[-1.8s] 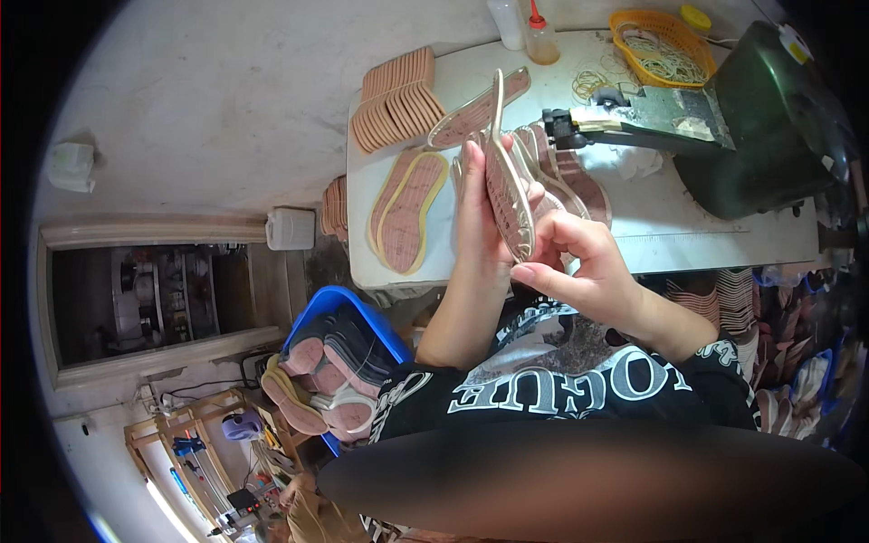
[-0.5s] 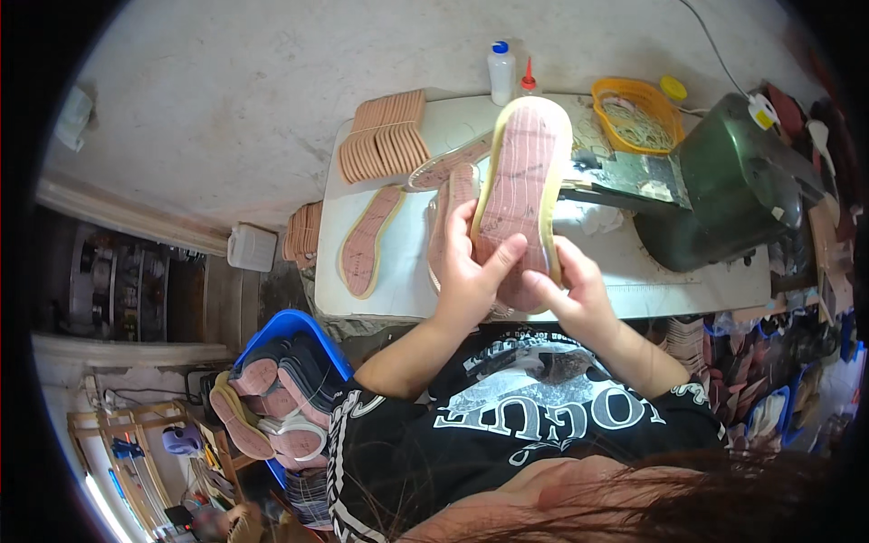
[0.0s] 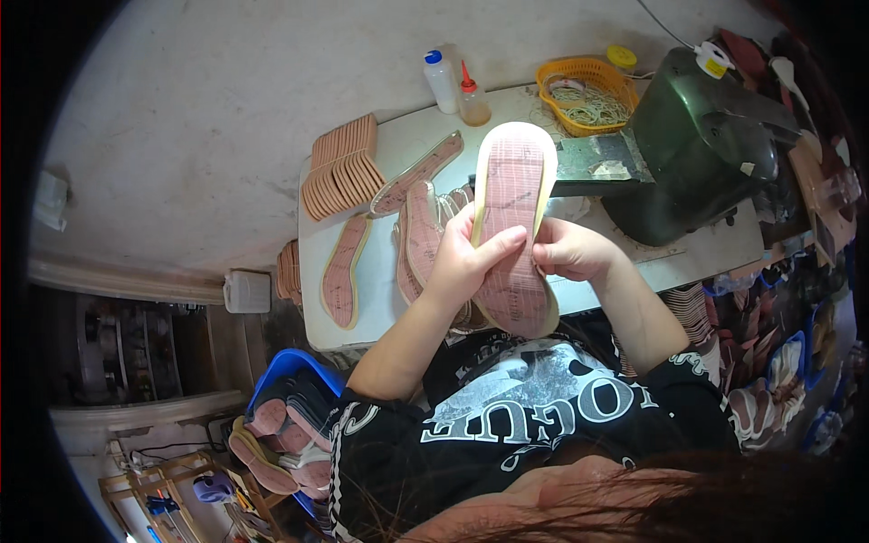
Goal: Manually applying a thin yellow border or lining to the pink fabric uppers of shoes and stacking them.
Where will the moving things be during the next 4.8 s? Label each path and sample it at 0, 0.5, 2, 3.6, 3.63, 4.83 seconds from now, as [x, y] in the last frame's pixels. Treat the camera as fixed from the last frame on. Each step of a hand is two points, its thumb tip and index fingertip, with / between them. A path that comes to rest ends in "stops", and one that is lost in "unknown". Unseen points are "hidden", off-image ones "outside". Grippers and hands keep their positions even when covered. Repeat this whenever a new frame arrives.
pink insole with yellow border and gold back: [513, 228] [503, 212] [483, 167] [505, 204] [506, 202] [482, 169]
left hand: [515, 227]/[516, 205] [517, 194]/[492, 160] [490, 168]/[476, 143] [497, 164]/[468, 186] [495, 159]/[467, 182] [488, 169]/[471, 163]
right hand: [532, 240]/[508, 249] [513, 227]/[510, 242] [505, 186]/[484, 195] [518, 266]/[508, 272] [517, 260]/[505, 266] [508, 175]/[487, 195]

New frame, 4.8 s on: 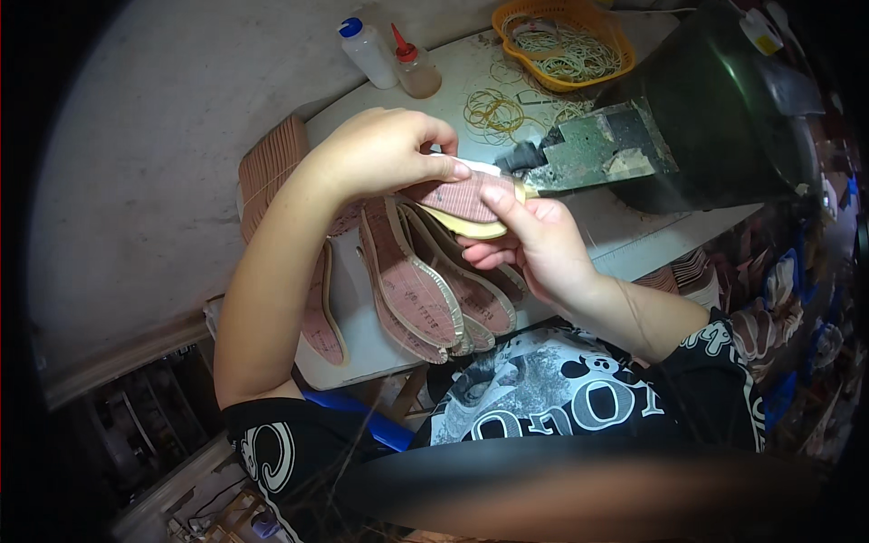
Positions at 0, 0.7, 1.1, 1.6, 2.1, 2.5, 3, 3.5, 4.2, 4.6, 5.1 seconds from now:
pink insole with yellow border and gold back: [459, 194] [418, 246] [439, 244] [506, 207] [444, 247] [496, 302] [502, 347] [471, 330] [507, 290] [442, 193] [439, 167]
left hand: [462, 177]/[436, 167] [463, 187]/[448, 209] [455, 176]/[460, 193] [465, 150]/[447, 191] [376, 196]/[437, 164] [526, 412]/[492, 291] [564, 378]/[525, 337] [516, 374]/[445, 320] [513, 355]/[506, 340] [450, 217]/[427, 188] [453, 160]/[433, 145]
right hand: [495, 189]/[468, 212] [490, 182]/[471, 193] [476, 182]/[466, 189] [567, 253]/[558, 262] [505, 320]/[486, 321] [564, 371]/[546, 311] [587, 390]/[570, 309] [596, 385]/[567, 317] [542, 318]/[531, 306] [523, 254]/[493, 257] [510, 201]/[480, 238]

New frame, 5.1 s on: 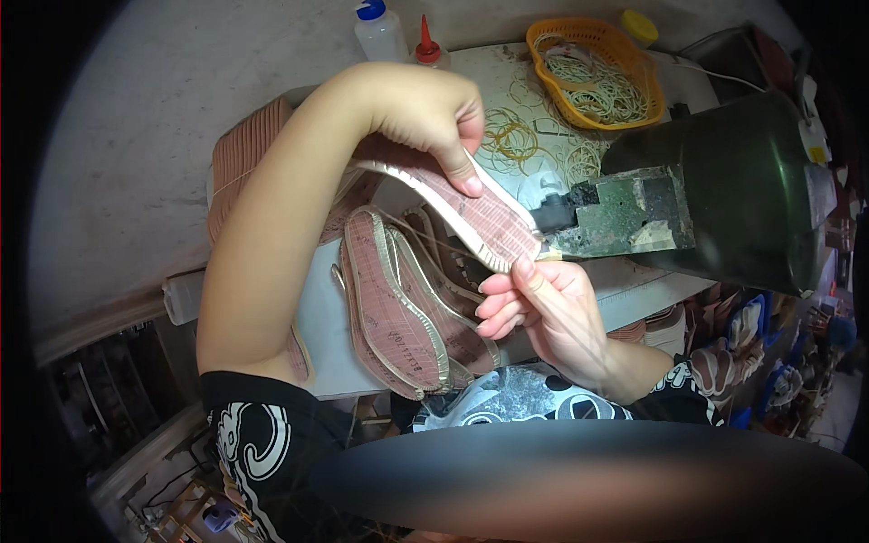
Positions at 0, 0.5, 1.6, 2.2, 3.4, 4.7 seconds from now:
pink insole with yellow border and gold back: [441, 193] [414, 282] [397, 376] [318, 296] stops
pink insole with yellow border and gold back: [297, 353] [297, 353] [297, 353] [281, 296] [500, 377] [472, 226]
left hand: [467, 196]/[445, 173] [446, 275]/[427, 262] [424, 444]/[435, 465] [285, 310]/[255, 312] [505, 379]/[500, 342] [461, 136]/[401, 123]
right hand: [527, 258]/[485, 289] [521, 271]/[489, 302] [508, 473]/[525, 464] [549, 383]/[546, 338] [523, 397]/[496, 381] [506, 315]/[482, 310]

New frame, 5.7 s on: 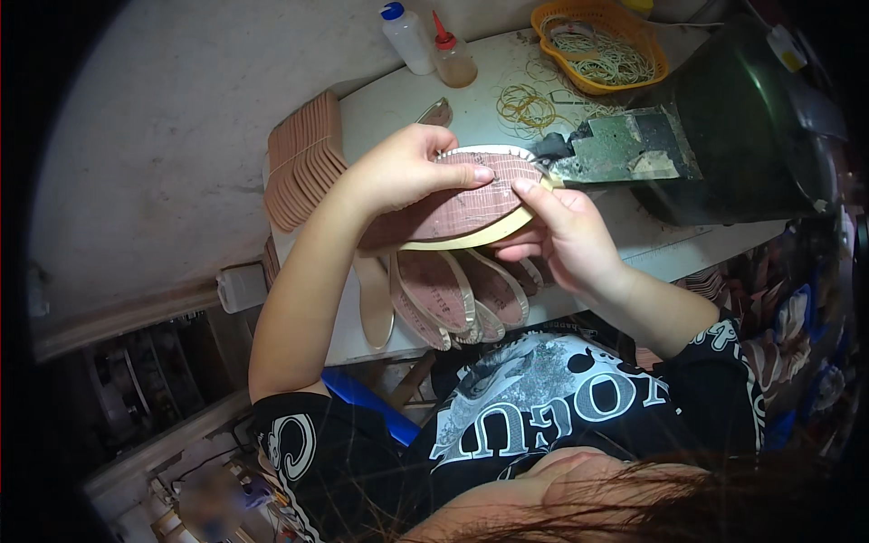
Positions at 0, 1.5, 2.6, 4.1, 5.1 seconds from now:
pink insole with yellow border and gold back: [455, 204] [519, 179] [501, 177] [536, 200] [508, 369]
left hand: [485, 177]/[461, 178] [487, 119]/[461, 155] [510, 164]/[478, 156] [496, 131]/[463, 176] [508, 302]/[539, 303]
right hand: [524, 182]/[495, 196] [546, 250]/[521, 259] [536, 174]/[505, 191] [574, 217]/[553, 221] [531, 353]/[530, 344]

